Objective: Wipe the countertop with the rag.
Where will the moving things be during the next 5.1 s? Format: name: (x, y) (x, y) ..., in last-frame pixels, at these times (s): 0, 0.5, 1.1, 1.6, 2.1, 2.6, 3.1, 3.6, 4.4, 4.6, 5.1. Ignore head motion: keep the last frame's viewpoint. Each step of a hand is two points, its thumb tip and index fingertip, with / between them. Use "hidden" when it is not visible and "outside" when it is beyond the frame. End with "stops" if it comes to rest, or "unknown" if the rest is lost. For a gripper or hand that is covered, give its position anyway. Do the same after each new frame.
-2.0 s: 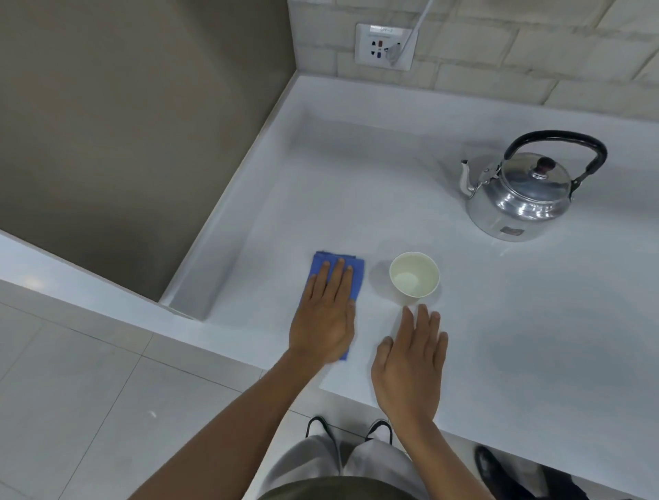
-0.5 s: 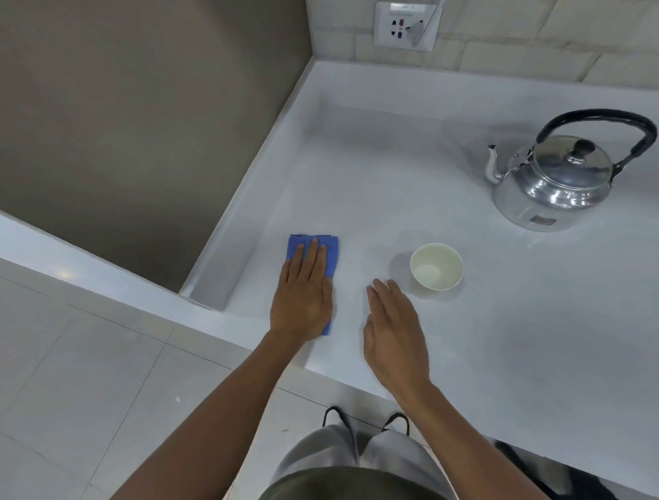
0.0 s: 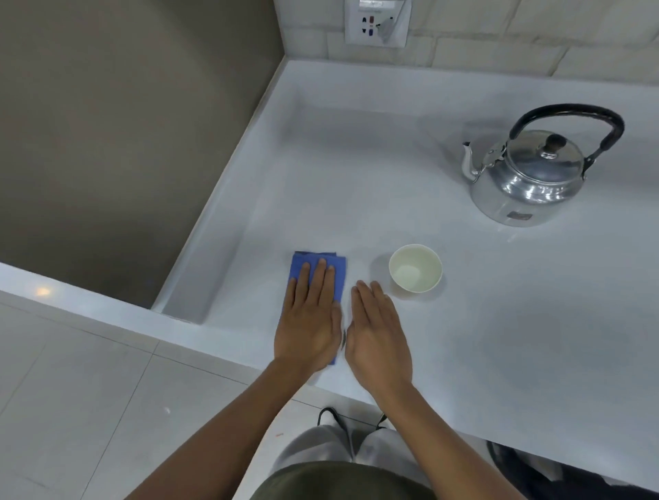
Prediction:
blue rag: (314, 304) (281, 296) (341, 268) (341, 230) (329, 244) (336, 247) (366, 215) (355, 187) (366, 182) (369, 206) (385, 198)
left hand: (334, 304)/(325, 272) (297, 294)/(283, 266) (354, 273)/(351, 244) (359, 231)/(348, 206) (344, 244)/(335, 222) (348, 250)/(348, 224) (379, 220)/(378, 199) (373, 186)/(365, 163) (384, 183)/(375, 159) (383, 212)/(382, 192) (401, 207)/(402, 187)
right hand: (359, 323)/(363, 291) (359, 319)/(362, 290) (367, 316)/(363, 307) (439, 329)/(434, 321) (454, 284)/(464, 260) stops

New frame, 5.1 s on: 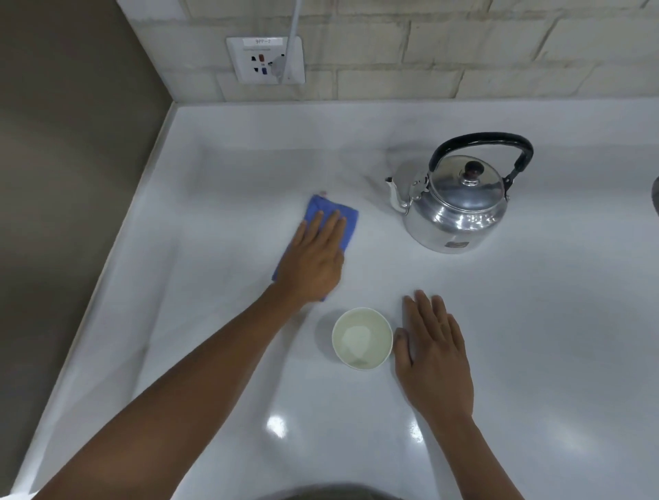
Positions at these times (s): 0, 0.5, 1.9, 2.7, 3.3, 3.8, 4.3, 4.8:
blue rag: (317, 245) (337, 242) (335, 249) (348, 234) (353, 241) (366, 251) (391, 277) (444, 323)
left hand: (336, 254)/(334, 230) (354, 236)/(354, 215) (276, 269)/(264, 245) (284, 269)/(265, 243) (283, 269)/(265, 242) (283, 270)/(265, 242) (287, 271)/(278, 242) (289, 292)/(270, 261)
right hand: (406, 335)/(413, 303) (408, 331)/(410, 300) (316, 247)/(314, 221) (331, 229)/(335, 212) (335, 234)/(340, 216) (347, 244)/(351, 224) (371, 265)/(373, 242) (429, 309)/(434, 280)

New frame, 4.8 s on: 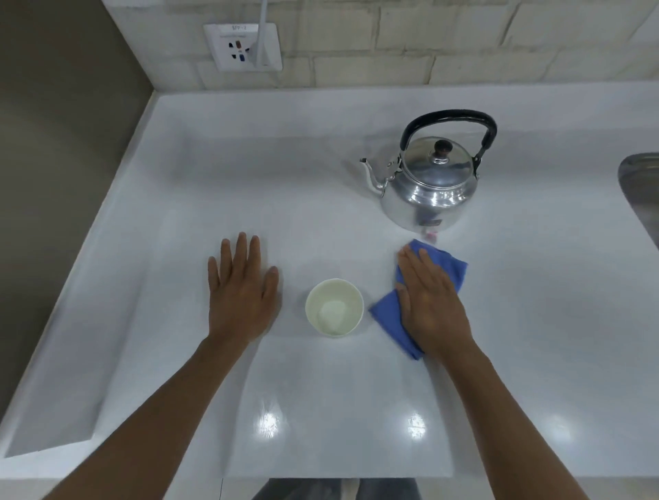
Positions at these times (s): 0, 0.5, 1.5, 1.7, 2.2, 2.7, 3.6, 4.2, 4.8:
blue rag: (419, 298) (418, 321) (419, 324) (425, 342) (434, 315) (447, 335) (453, 293) (444, 342) (422, 396)
left hand: (268, 271)/(250, 243) (275, 284)/(252, 256) (275, 283)/(251, 256) (276, 283)/(252, 256) (275, 283)/(252, 256) (280, 283)/(264, 248) (285, 284)/(267, 253) (285, 284)/(267, 253) (281, 289)/(271, 260)
right hand: (404, 285)/(410, 258) (400, 306)/(408, 278) (400, 313)/(405, 287) (412, 335)/(402, 289) (400, 296)/(419, 265) (413, 325)/(422, 287) (413, 278)/(437, 245) (408, 329)/(427, 289) (381, 379)/(403, 333)

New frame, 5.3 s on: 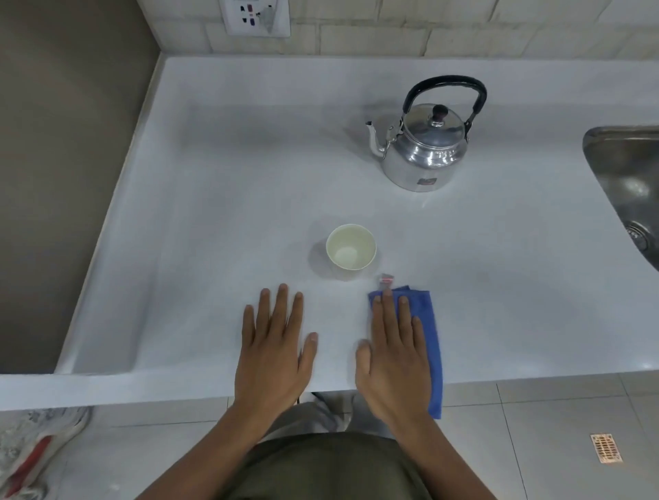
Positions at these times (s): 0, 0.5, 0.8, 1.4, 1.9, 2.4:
blue rag: (406, 350) (403, 345) (431, 337) (445, 332) (446, 315) (470, 271)
left hand: (315, 334)/(296, 299) (315, 334)/(297, 299) (315, 336)/(297, 300) (315, 315)/(299, 281) (306, 296)/(288, 266) (307, 297)/(289, 265)
right hand: (367, 340)/(385, 302) (362, 334)/(381, 297) (398, 329)/(406, 292) (412, 321)/(420, 285) (414, 306)/(421, 271) (437, 260)/(446, 228)

